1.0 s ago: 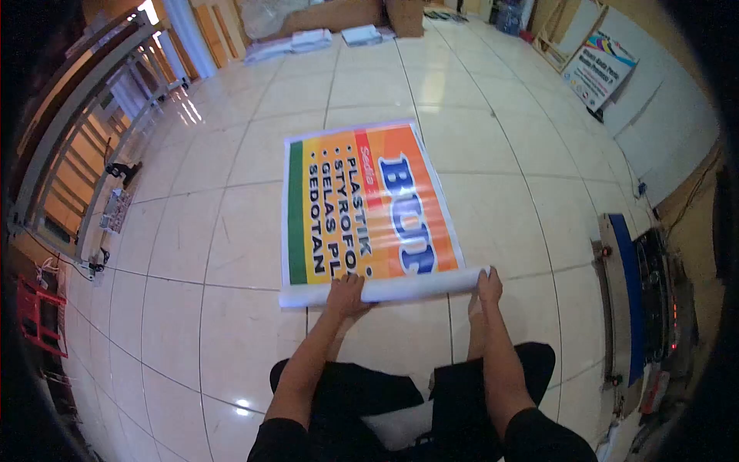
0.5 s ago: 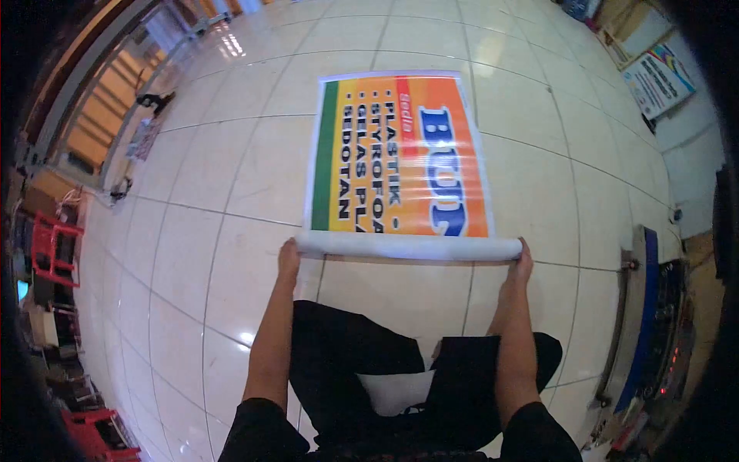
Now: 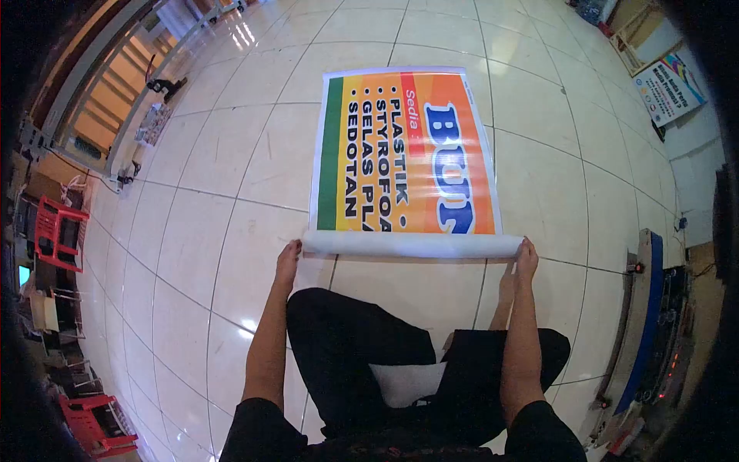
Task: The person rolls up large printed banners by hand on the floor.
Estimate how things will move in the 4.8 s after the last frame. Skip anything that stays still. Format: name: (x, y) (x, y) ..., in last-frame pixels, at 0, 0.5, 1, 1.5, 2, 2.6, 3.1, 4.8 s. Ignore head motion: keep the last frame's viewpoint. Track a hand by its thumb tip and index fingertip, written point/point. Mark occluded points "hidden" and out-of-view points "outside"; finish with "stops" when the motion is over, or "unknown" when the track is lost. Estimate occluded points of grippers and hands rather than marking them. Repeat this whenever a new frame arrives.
colorful printed banner with white back: (408, 171) (417, 183) (425, 188) (394, 186) (392, 185) (395, 155) (421, 157) (543, 445)
left hand: (291, 240)/(301, 243) (352, 273)/(348, 240) (392, 291)/(398, 261) (279, 256)/(286, 255) (288, 252)/(297, 246) (297, 267)/(288, 254) (307, 271)/(299, 257) (339, 253)/(330, 231)
right hand: (524, 241)/(522, 235) (530, 257)/(522, 256) (514, 257)/(502, 258) (502, 262)/(502, 264) (441, 290)/(455, 270) (387, 242)/(391, 215) (408, 210)/(419, 189) (519, 436)/(539, 430)

